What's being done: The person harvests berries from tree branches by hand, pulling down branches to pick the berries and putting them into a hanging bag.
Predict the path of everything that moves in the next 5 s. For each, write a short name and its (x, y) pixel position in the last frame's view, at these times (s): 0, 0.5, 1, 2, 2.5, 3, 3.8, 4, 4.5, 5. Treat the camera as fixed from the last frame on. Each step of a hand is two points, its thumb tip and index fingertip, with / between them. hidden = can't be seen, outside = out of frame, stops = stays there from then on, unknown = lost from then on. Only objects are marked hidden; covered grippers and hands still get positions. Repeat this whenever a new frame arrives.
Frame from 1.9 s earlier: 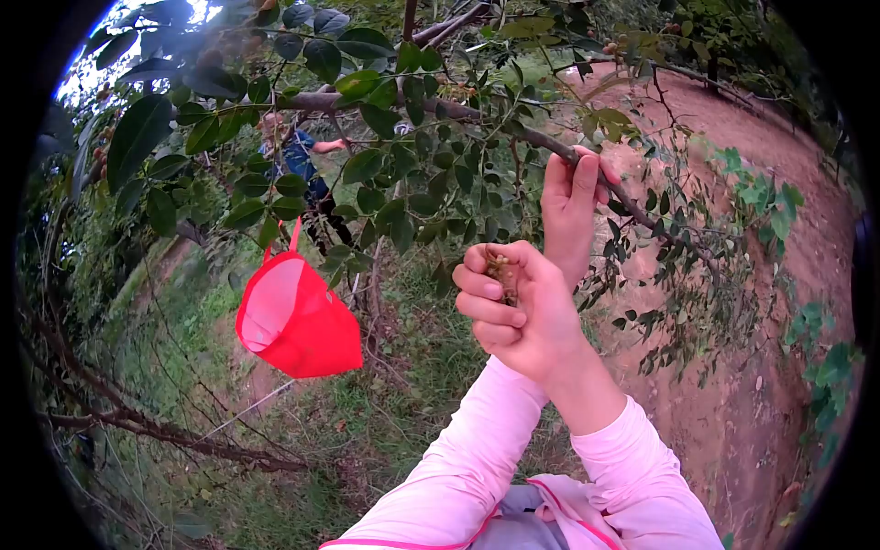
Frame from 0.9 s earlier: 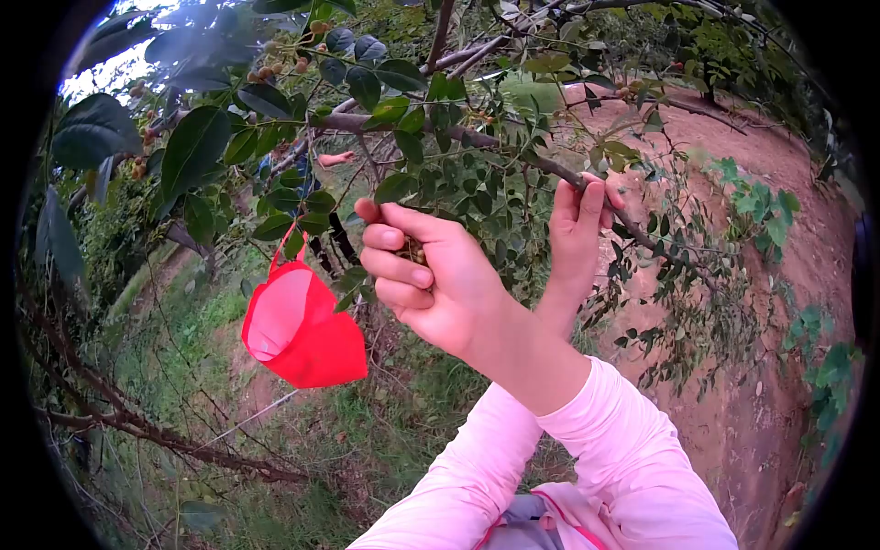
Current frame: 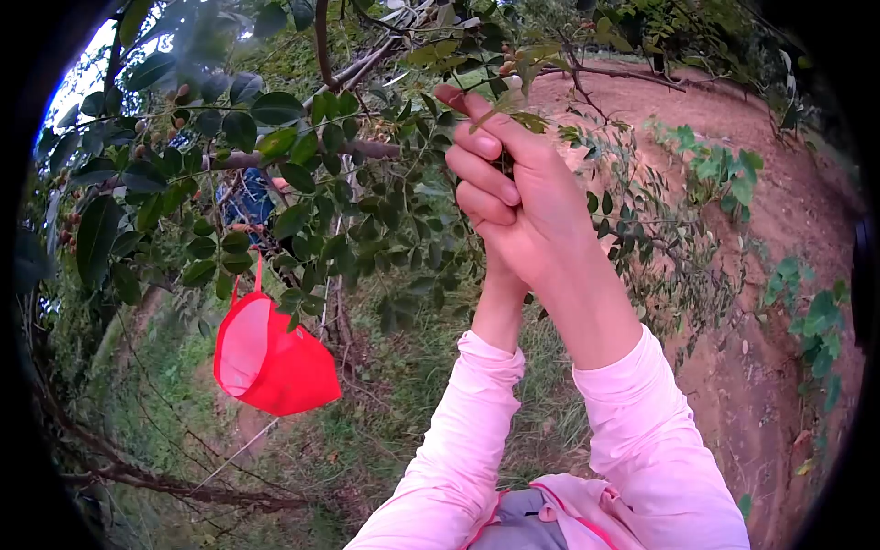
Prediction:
thick leafy tree branch: (429, 153) (441, 161) (434, 160) (442, 165) (403, 194) (409, 206) (407, 206) (408, 205) (410, 203) (401, 203)
handful of small berries: (505, 162) (554, 293) (594, 407) (595, 388) hidden hidden hidden hidden (426, 150) (418, 178)
thin forked leafy branch: (577, 70) (614, 86) (601, 155) (623, 144) stops
left hand: (527, 166)/(533, 157) (517, 177)/(523, 170) (505, 179)/(510, 167) (515, 180)/(519, 178) (525, 223)/(526, 205) (529, 245)/(529, 225) (514, 233)/(523, 214) (519, 234)/(515, 210) (523, 237)/(518, 211) (523, 238)/(525, 227)
right hand: (488, 102)/(467, 113) (546, 224)/(515, 233) (614, 354)/(588, 357) (590, 331)/(552, 337) (483, 214)/(447, 213) (415, 168)/(418, 167) (388, 175)/(378, 158) (392, 162)/(380, 168) (375, 155)/(384, 159) (396, 168)/(397, 155)

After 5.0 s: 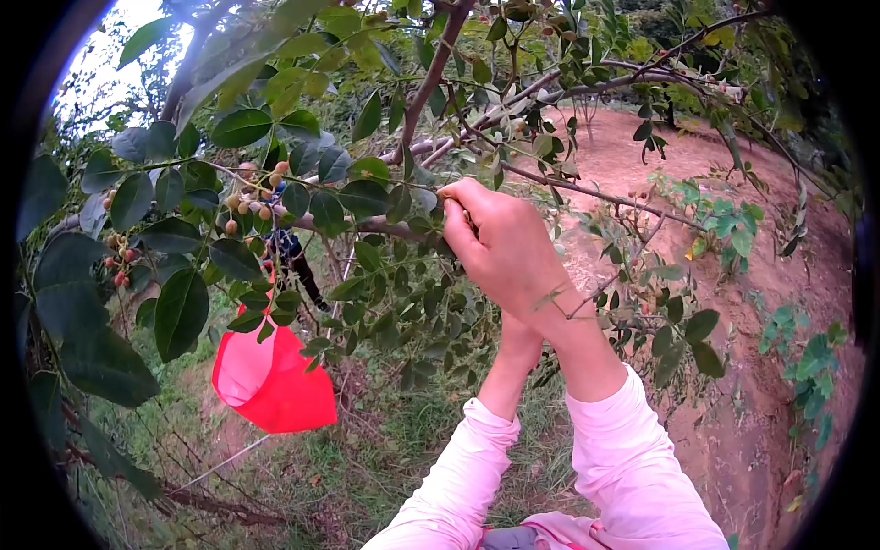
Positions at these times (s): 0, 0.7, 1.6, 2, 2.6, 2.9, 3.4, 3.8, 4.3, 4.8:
thick leafy tree branch: (435, 241) (444, 276) (439, 239) (473, 234) (483, 242) (481, 242) (476, 229) (471, 184) (477, 235) (462, 230)
handful of small berries: (469, 221) hidden (528, 335) (509, 371) (507, 377) (517, 393) (562, 409) (394, 454) hidden hidden
left hand: (544, 284)/(546, 274) (554, 291)/(555, 289) (528, 278)/(540, 271) (541, 263)/(546, 259) (539, 267)/(545, 262) (539, 266)/(546, 260) (542, 248)/(548, 246) (548, 249)/(553, 246) (536, 294)/(542, 292) (546, 266)/(551, 262)
right hand: (451, 210)/(452, 198) (461, 259)/(464, 230) (510, 298)/(504, 283) (510, 353)/(501, 351) (499, 352)/(498, 362) (518, 351)/(514, 376) (561, 361)/(560, 395) (365, 427)/(379, 451) (252, 321)/(246, 334) (404, 501)/(399, 517)

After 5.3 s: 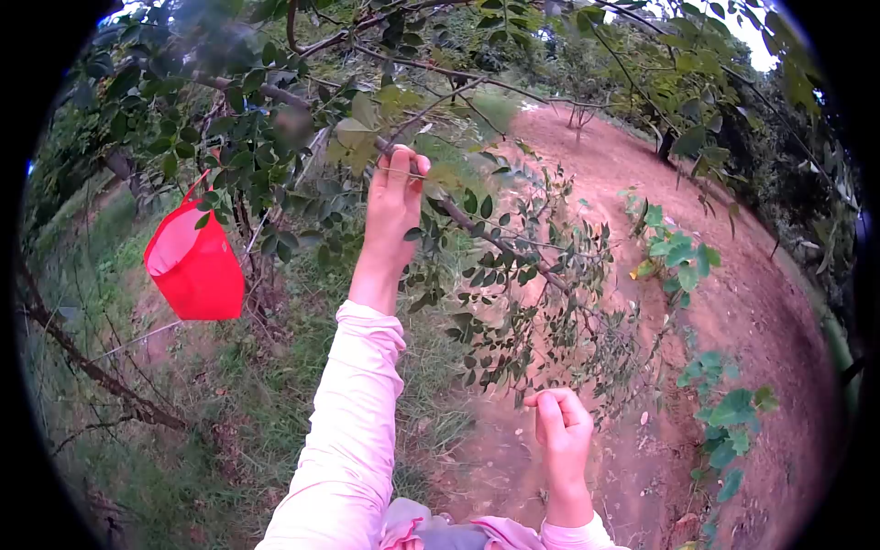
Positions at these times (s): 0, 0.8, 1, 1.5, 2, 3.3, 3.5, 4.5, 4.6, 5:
thin forked leafy branch: (495, 84) (495, 84) (495, 84) (495, 84) (495, 84) (495, 84) (495, 84) (475, 128) (475, 130) (464, 49)
left hand: (398, 156)/(408, 152) (397, 158)/(411, 159) (398, 159)/(413, 160) (410, 163)/(420, 163) stops
right hand: (544, 393)/(531, 401) (502, 396)/(495, 391) (519, 185)/(510, 175) (414, 72)/(457, 71) (435, 96)/(463, 76) (567, 297)/(555, 329) (568, 272)/(544, 301) (552, 272)/(534, 291) (557, 289)/(549, 314) (537, 353)/(527, 373)

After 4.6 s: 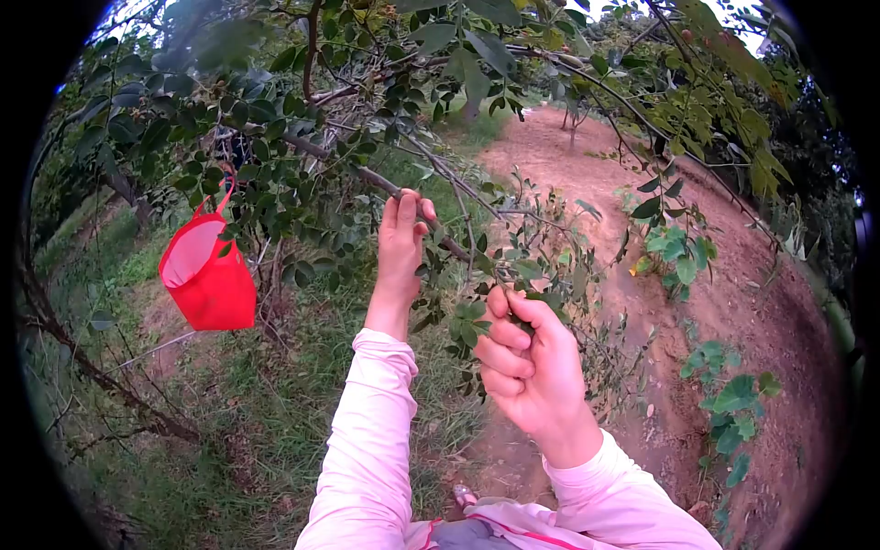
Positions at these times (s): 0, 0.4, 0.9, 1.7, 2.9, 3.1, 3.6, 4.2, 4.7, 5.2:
handful of small berries: hidden hidden hidden (181, 119) (250, 193) (227, 162) (196, 159) (161, 156) (150, 120) (159, 203)
thin forked leafy branch: (457, 180) (436, 130) stops
right hand: (517, 295)/(510, 311) (512, 342)/(504, 357) (391, 278)/(354, 296) (194, 95)/(192, 116) (228, 160)/(212, 171) (213, 126)/(193, 142) (193, 171)/(189, 178) (138, 115)/(147, 137) (149, 107)/(146, 119) (142, 176)/(130, 176)

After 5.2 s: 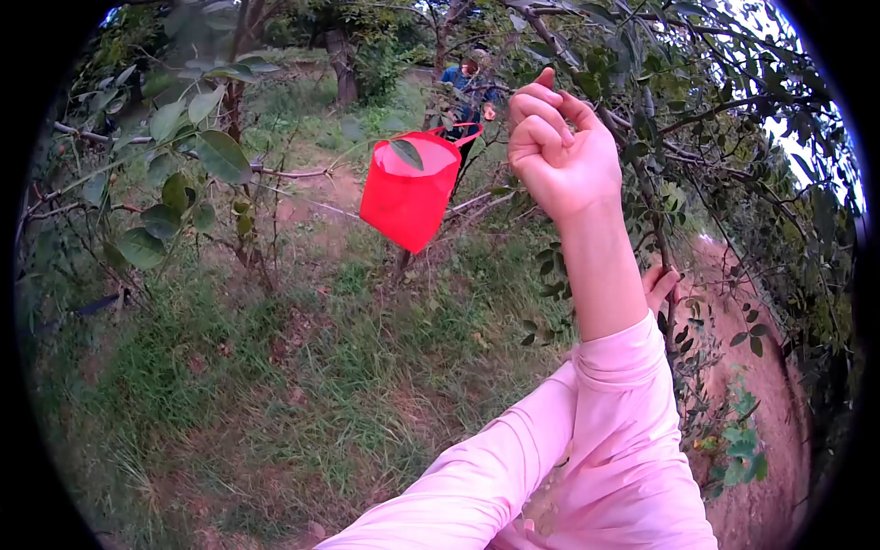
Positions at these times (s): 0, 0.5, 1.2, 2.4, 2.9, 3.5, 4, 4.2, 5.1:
thick leafy tree branch: (660, 234) (660, 247) (661, 267) (653, 240) (646, 234) (655, 234) (645, 210) (645, 198) (636, 188)
handful of small berries: (568, 124) (614, 162) (665, 214) (740, 184) (732, 235) (710, 304) (705, 224) hidden hidden
left hand: (673, 275)/(674, 280) (664, 277)/(666, 279) (667, 278)/(668, 278) (664, 273)/(668, 279) (673, 292)/(677, 279) (662, 272)/(671, 285) (665, 286)/(670, 282) (670, 283)/(674, 276) (664, 296)/(665, 287)
right hand: (562, 88)/(565, 78) (582, 9)/outside (680, 169)/(671, 173) (741, 154)/(744, 180) (740, 249)/(739, 262) (721, 286)/(710, 292) (719, 199)/(712, 191) (715, 191)/(705, 187) (703, 180)/(695, 184)

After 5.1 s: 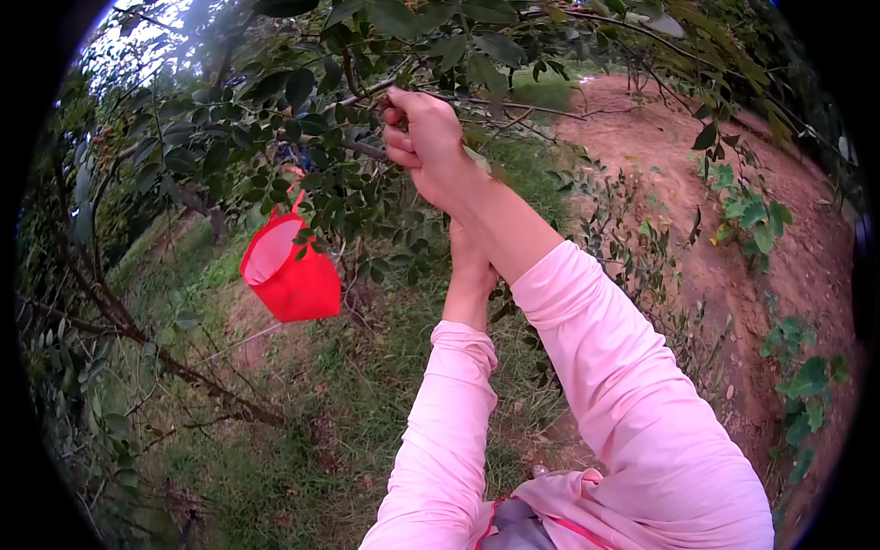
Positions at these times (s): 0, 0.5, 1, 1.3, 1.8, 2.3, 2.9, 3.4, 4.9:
thick leafy tree branch: (378, 153) (366, 152) (390, 158) (387, 148) (433, 172) (435, 173) (434, 174) (426, 166) (446, 154)
handful of small berries: hidden (391, 124) (414, 141) (433, 156) (397, 64) (402, 61) (441, 144) (487, 257) hidden
left hand: (488, 207)/(489, 195) (481, 207)/(483, 196) (484, 200)/(487, 189) (487, 193)/(490, 181) (479, 199)/(482, 187) (482, 203)/(479, 189) (478, 201)/(478, 190) (484, 185)/(489, 178) (471, 164)/(477, 161)
right hand: (398, 95)/(391, 108) (391, 91)/(368, 115) (437, 141)/(439, 184) (433, 104)/(391, 120) (389, 24)/(359, 37) (375, 19)/(370, 37) (395, 59)/(394, 74) (465, 200)/(453, 229) (665, 345)/(640, 340)

